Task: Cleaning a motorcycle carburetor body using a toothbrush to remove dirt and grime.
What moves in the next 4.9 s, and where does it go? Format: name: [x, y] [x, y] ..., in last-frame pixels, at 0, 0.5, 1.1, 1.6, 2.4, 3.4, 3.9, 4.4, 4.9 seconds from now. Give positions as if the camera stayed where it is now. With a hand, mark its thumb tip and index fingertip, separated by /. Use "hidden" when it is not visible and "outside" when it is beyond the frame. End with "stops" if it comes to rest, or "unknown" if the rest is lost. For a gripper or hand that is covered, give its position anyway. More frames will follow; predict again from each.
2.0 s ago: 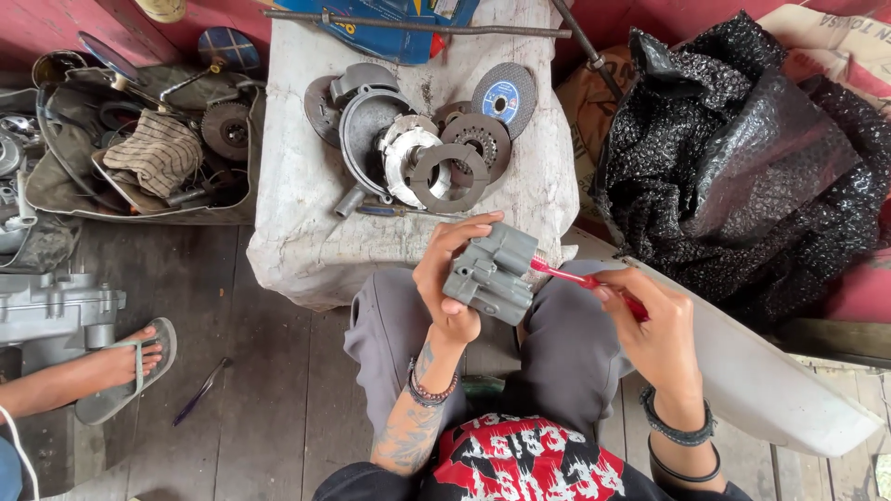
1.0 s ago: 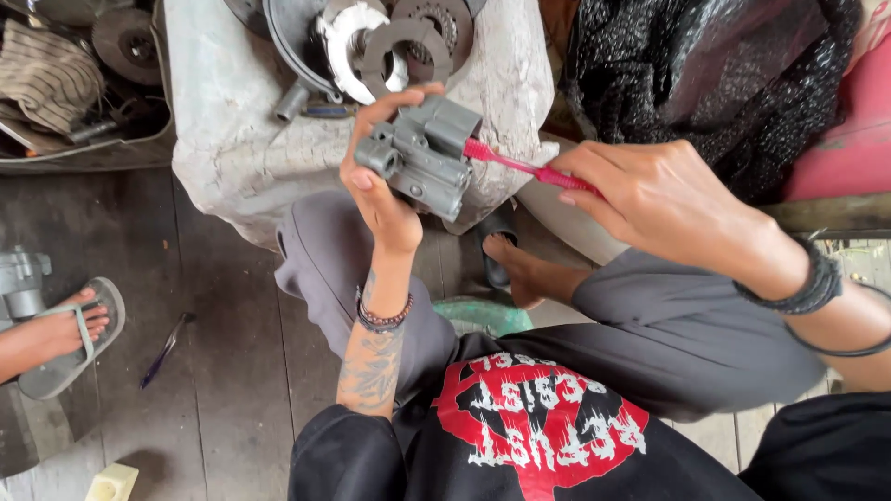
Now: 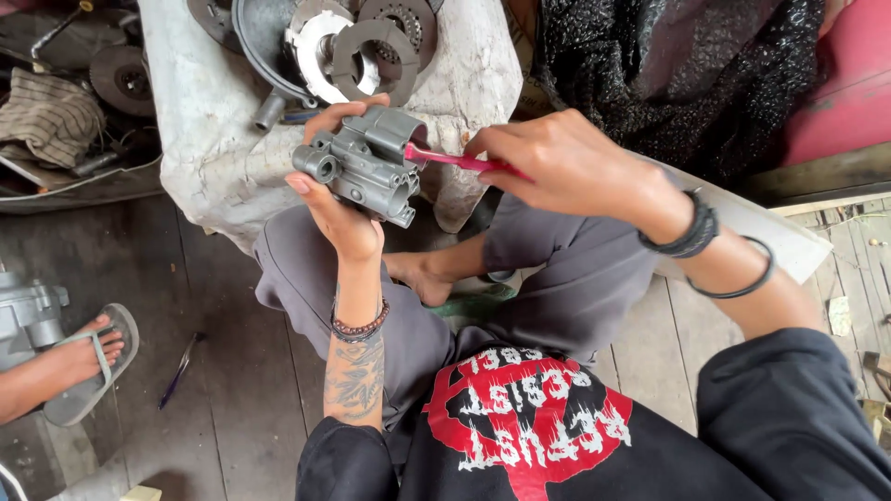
gray metal carburetor body: [365, 163] [360, 155] [346, 166] [350, 137] [403, 92] [372, 93] [384, 104] [387, 88] [395, 83]
pink-red toothbrush: [471, 164] [450, 169] [457, 178] [447, 144] [473, 139] [475, 143] [478, 142] [476, 135] [480, 132]
left hand: [288, 188]/[360, 112] [276, 180]/[353, 106] [256, 186]/[341, 109] [262, 148]/[338, 89] [352, 86]/[397, 81] [322, 121]/[368, 81] [324, 132]/[382, 91] [330, 80]/[392, 67] [348, 78]/[395, 66]
right hand: [492, 174]/[489, 153] [461, 181]/[459, 154] [467, 193]/[477, 173] [461, 157]/[455, 128] [470, 139]/[458, 127] [483, 140]/[464, 133] [480, 136]/[459, 128] [473, 129]/[460, 124] [479, 125]/[473, 122]

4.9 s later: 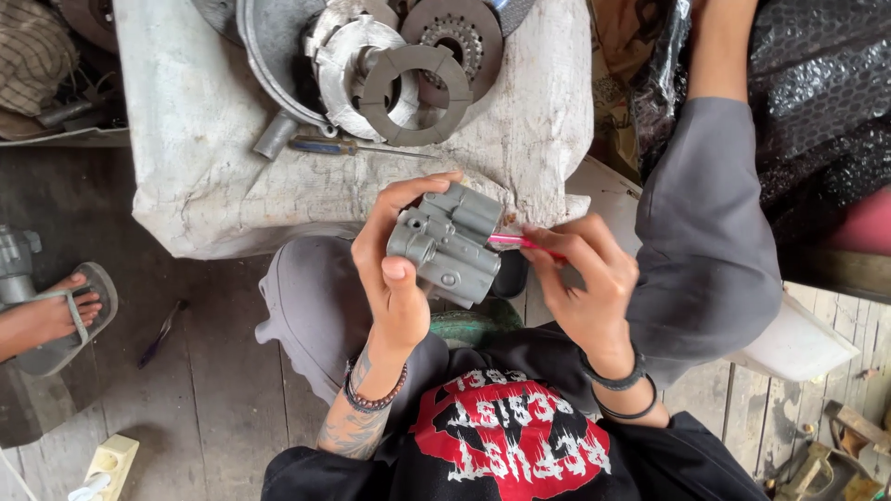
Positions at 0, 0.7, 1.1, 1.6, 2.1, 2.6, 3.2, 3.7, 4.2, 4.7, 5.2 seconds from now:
gray metal carburetor body: [448, 245] [429, 237] [450, 239] [409, 237] [433, 248] [484, 301] [446, 303] [472, 311] [476, 311] [483, 313] [471, 321]
pink-red toothbrush: [533, 245] [656, 215] [552, 222] [587, 227] [523, 269] [547, 308] [569, 312] [537, 293] [563, 274] [571, 267] [581, 316]
left hand: [392, 271]/[449, 190] [363, 247]/[425, 180] [402, 246]/[444, 186] [310, 217]/[414, 176] [374, 279]/[437, 190] [468, 396]/[489, 250] [423, 394]/[448, 249] [457, 407]/[480, 258] [455, 406]/[489, 257] [486, 416]/[502, 262] [459, 418]/[491, 274]
right hand: [533, 234]/[527, 231] [641, 210]/[660, 208] [555, 224]/[563, 210] [580, 236]/[590, 229] [514, 262]/[514, 259] [542, 320]/[563, 309] [560, 321]/[581, 315] [540, 295]/[539, 282] [569, 276]/[559, 266] [574, 260]/[573, 249] [564, 315]/[566, 302]

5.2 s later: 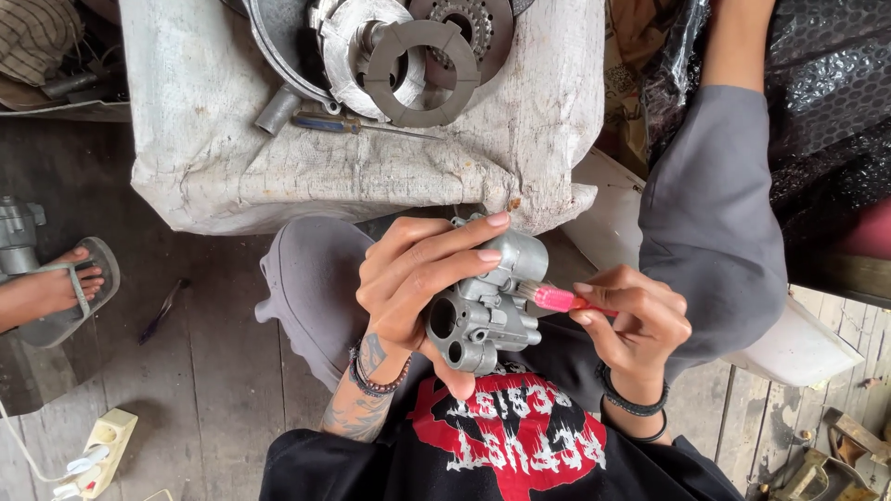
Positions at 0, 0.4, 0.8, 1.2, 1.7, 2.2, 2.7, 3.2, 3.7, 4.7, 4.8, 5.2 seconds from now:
gray metal carburetor body: [489, 299] [488, 297] [490, 295] [489, 300] [480, 300] [459, 292] [453, 278] [463, 241] [472, 242] [470, 203] [467, 196] [475, 193]
pink-red toothbrush: [590, 306] [570, 305] [595, 310] [576, 321] [592, 326] [597, 326] [555, 327] [579, 318] [589, 308] [540, 270] [571, 260] [590, 236]
left hand: [475, 395]/[509, 254] [479, 395]/[510, 249] [486, 398]/[512, 249] [494, 399]/[500, 260] [466, 407]/[493, 255] [426, 379]/[474, 239] [401, 348]/[463, 222] [494, 308]/[458, 191] [507, 307]/[475, 193] [417, 197]/[455, 157] [420, 197]/[444, 153] [452, 198]/[443, 148]
right hand: [574, 304]/[576, 292] [564, 297]/[570, 294] [592, 301]/[603, 303] [583, 320]/[575, 312] [593, 324]/[592, 316] [606, 326]/[599, 323] [561, 332]/[563, 334] [574, 323]/[588, 324] [588, 313]/[600, 312] [540, 273]/[543, 266] [572, 257]/[575, 254] [560, 232]/[575, 223]

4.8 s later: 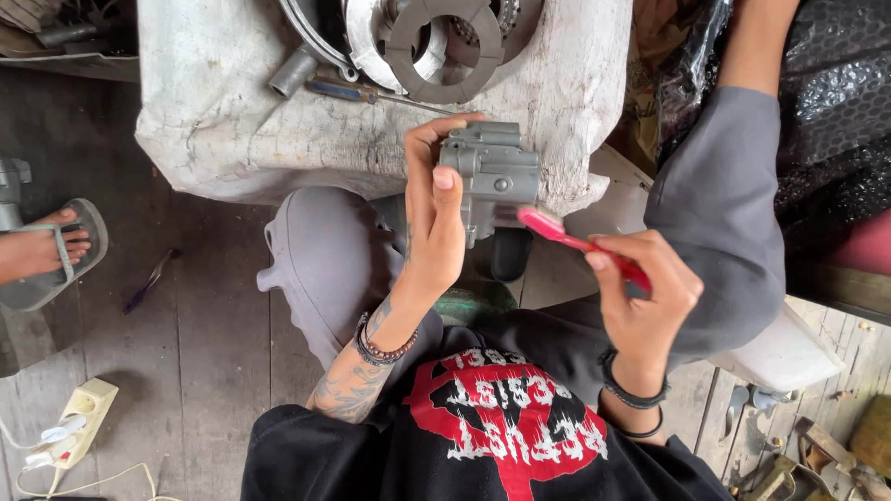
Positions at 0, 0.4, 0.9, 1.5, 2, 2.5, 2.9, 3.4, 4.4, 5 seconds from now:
gray metal carburetor body: [491, 173] [499, 170] [509, 166] [511, 164] stops
pink-red toothbrush: [588, 248] [611, 223] [614, 210] [619, 200] [623, 189] [634, 186] [589, 206] [531, 275] [511, 263] [505, 262]
left hand: [445, 168]/[468, 127] [478, 172]/[468, 123] [500, 173]/[478, 101] [508, 173]/[492, 110] [509, 176]/[491, 111] [514, 180]/[496, 110] [520, 178]/[494, 109] [515, 177]/[493, 108] [517, 181]/[499, 116] [510, 179]/[495, 113]
right hand: [589, 244]/[591, 242] [580, 217]/[596, 209] [549, 208]/[590, 204] [567, 208]/[613, 191] [570, 195]/[611, 182] [585, 194]/[621, 175] [549, 208]/[587, 202] [538, 276]/[524, 280] [516, 268]/[507, 276] [509, 267]/[502, 274]

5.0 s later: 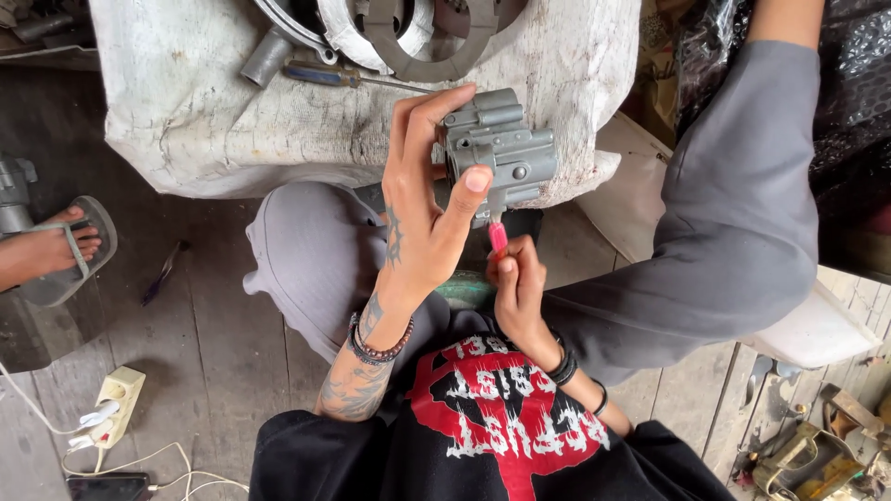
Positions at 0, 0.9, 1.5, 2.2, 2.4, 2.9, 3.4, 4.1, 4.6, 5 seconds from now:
gray metal carburetor body: [497, 149] [515, 153] [509, 157] [512, 163] [512, 163] [512, 160] [524, 191] [518, 191] [508, 196] [512, 197]
pink-red toothbrush: [500, 248] [517, 262] [505, 247] [508, 259] [520, 248] [548, 240] [663, 174] [632, 175] [618, 129] [617, 135]
left hand: [488, 167]/[472, 90] [536, 195]/[474, 115] [527, 194]/[469, 119] [534, 204]/[474, 125] [534, 205]/[475, 123] [527, 207]/[478, 114] [546, 252]/[506, 145] [537, 252]/[507, 156] stops
right hand: [503, 254]/[498, 261] [523, 267]/[522, 253] [507, 246]/[501, 250] [507, 259]/[504, 266] [519, 255]/[511, 254] [550, 244]/[527, 260] [666, 180]/[659, 174] [573, 196]/[598, 204] [536, 186]/[579, 155] [524, 202]/[569, 155]

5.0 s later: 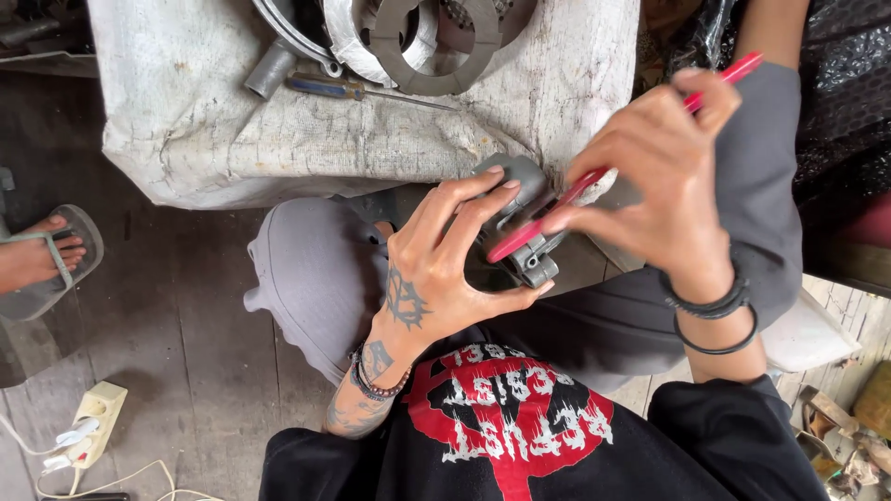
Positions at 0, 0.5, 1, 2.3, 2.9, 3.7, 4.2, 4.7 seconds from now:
gray metal carburetor body: [517, 223] [524, 227] [518, 226] [585, 199] [587, 203] [585, 212] [566, 209] [566, 213]
pink-red toothbrush: [615, 164] [652, 115] [685, 118] [629, 223] [587, 240] [588, 251] [586, 230] [581, 244]
left hand: [542, 274]/[516, 185] [539, 276]/[508, 173] [531, 274]/[504, 198] [570, 265]/[616, 185] [568, 258]/[608, 219] [557, 267]/[616, 201] [563, 267]/[606, 181] [556, 264]/[603, 184]
right hand: [527, 226]/[570, 181] [566, 162]/[612, 136] [670, 138]/[667, 136] [631, 229]/[655, 173] [585, 237]/[611, 192] [613, 250]/[613, 203] [604, 215]/[619, 175] [607, 229]/[617, 189]

